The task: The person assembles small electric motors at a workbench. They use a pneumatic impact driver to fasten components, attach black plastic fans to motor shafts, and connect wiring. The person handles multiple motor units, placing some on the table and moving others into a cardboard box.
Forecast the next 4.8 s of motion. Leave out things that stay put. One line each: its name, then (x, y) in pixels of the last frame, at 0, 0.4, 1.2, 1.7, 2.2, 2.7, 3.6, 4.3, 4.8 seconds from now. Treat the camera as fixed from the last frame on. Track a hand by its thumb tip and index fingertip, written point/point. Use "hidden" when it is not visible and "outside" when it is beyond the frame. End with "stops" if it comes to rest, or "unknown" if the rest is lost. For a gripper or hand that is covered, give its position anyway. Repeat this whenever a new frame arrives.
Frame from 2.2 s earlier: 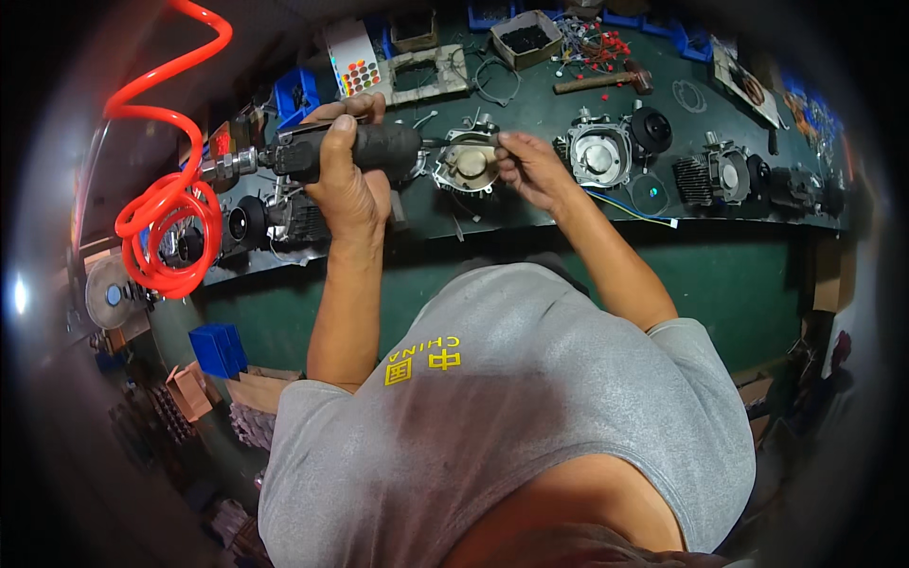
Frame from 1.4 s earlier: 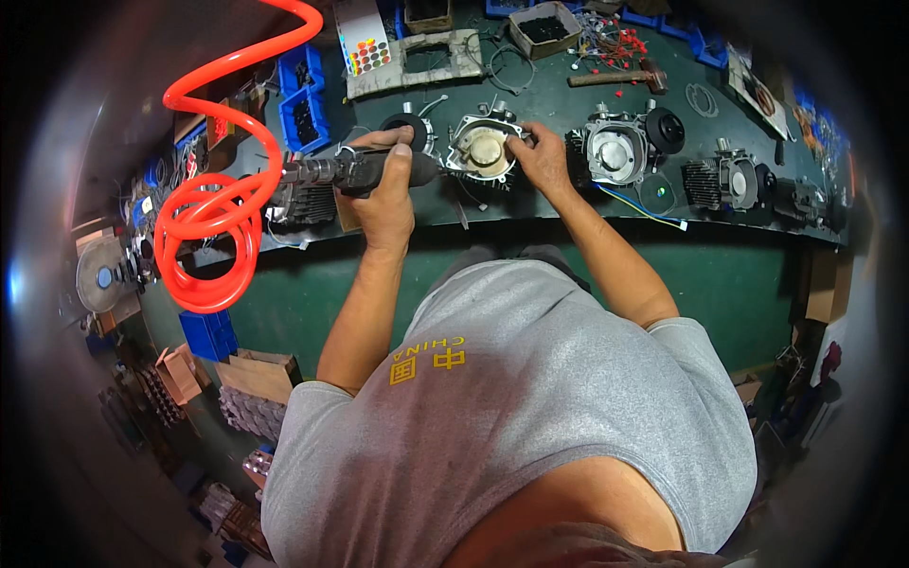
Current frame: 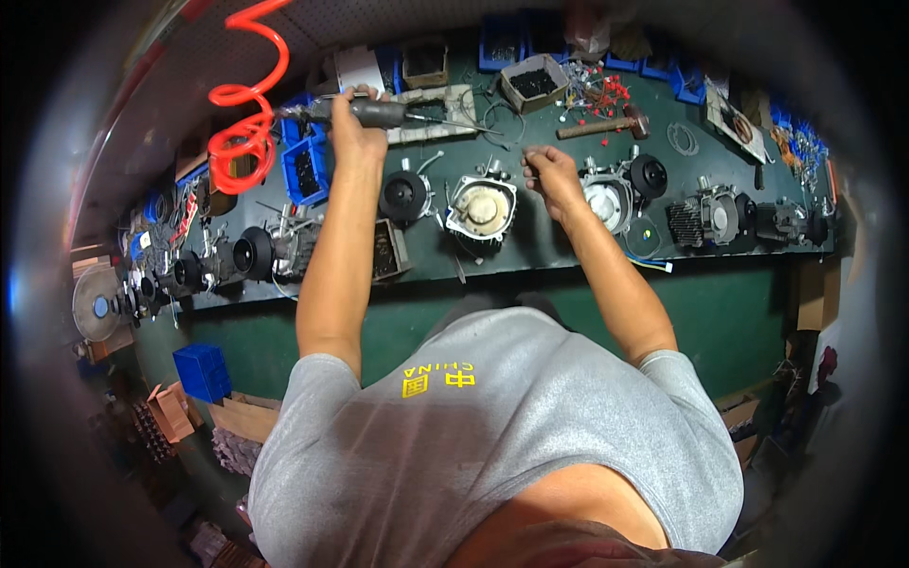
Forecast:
pneumatic driver with red coiled hose: (369, 114) (424, 112) stops
dark metal cylinder with pale flange: (481, 209) (481, 209) (474, 210) (478, 213) (481, 208) (495, 159) (485, 129) (479, 145) (479, 145)
left hand: (352, 89)/(356, 91) (394, 97)/(400, 110) (458, 213)/(460, 193) (470, 211)/(465, 194) (473, 214)/(464, 192) (497, 195)/(479, 152) (481, 153)/(471, 127) (479, 234)/(476, 223) (501, 175)/(499, 165)
right hand: (527, 152)/(522, 150) (533, 157)/(539, 140) (493, 226)/(485, 202) (497, 224)/(487, 197) (489, 222)/(486, 196) (525, 141)/(529, 117) (530, 225)/(525, 218) (527, 257)/(524, 249) (581, 276)/(577, 266)

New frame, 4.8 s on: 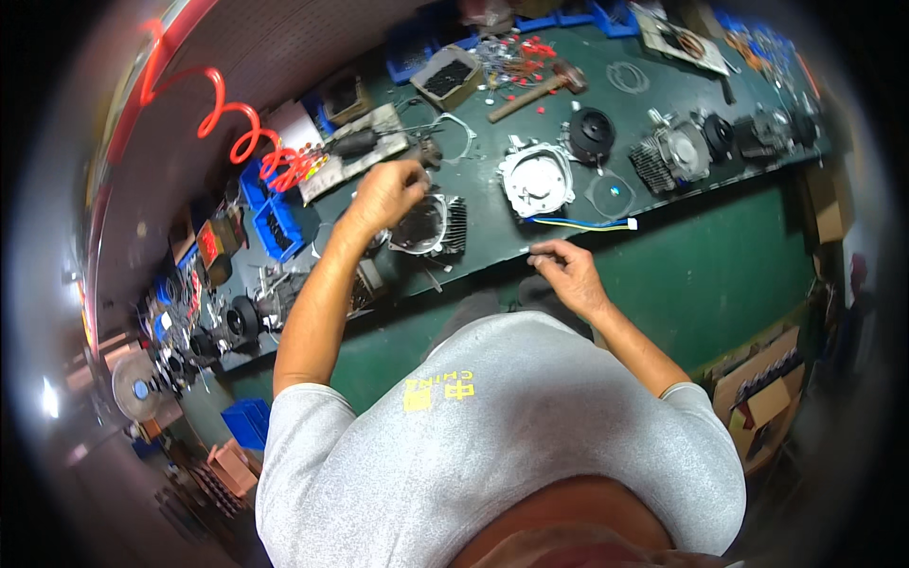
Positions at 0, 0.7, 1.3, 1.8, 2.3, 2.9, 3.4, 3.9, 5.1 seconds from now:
left hand: (423, 188)/(421, 178) (695, 202)/(701, 190) (758, 287)/(758, 284) (780, 421)/(779, 423) (749, 404)/(748, 402) (667, 512)/(665, 512) (699, 445)/(697, 440) (752, 386)/(753, 381) (760, 411)/(765, 410)
right hand: (537, 260)/(533, 251) (567, 396)/(559, 403) (662, 391)/(657, 390) (638, 395)/(636, 389) (672, 481)/(666, 478) (746, 343)/(746, 339) (724, 336)/(724, 333) (621, 397)/(622, 394) (699, 405)/(700, 400)

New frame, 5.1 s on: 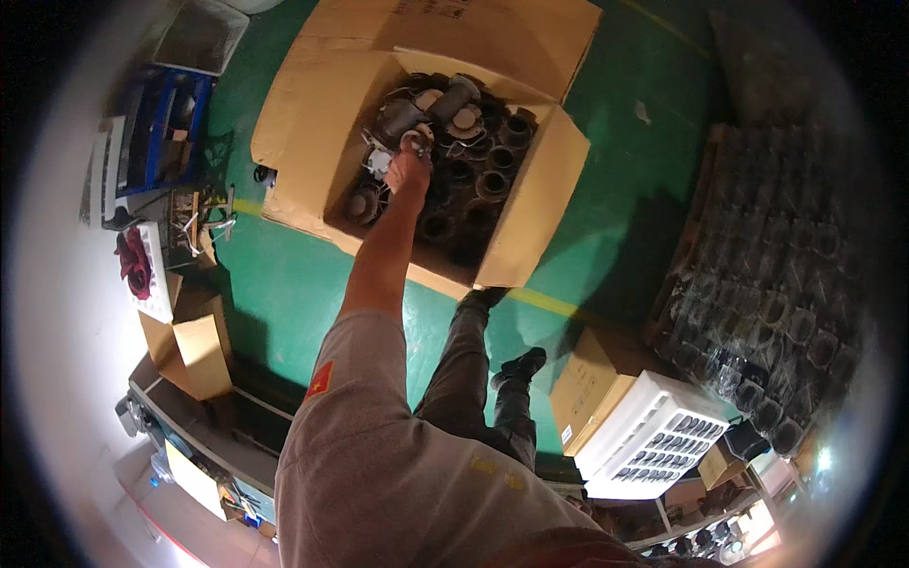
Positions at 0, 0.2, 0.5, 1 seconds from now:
left hand: (427, 159)/(408, 141) (430, 145)/(408, 132) (425, 141)/(406, 134) (415, 149)/(394, 126)
right hand: (578, 496)/(573, 499) (567, 501)/(563, 504) (553, 498)/(551, 501) (562, 490)/(559, 493)

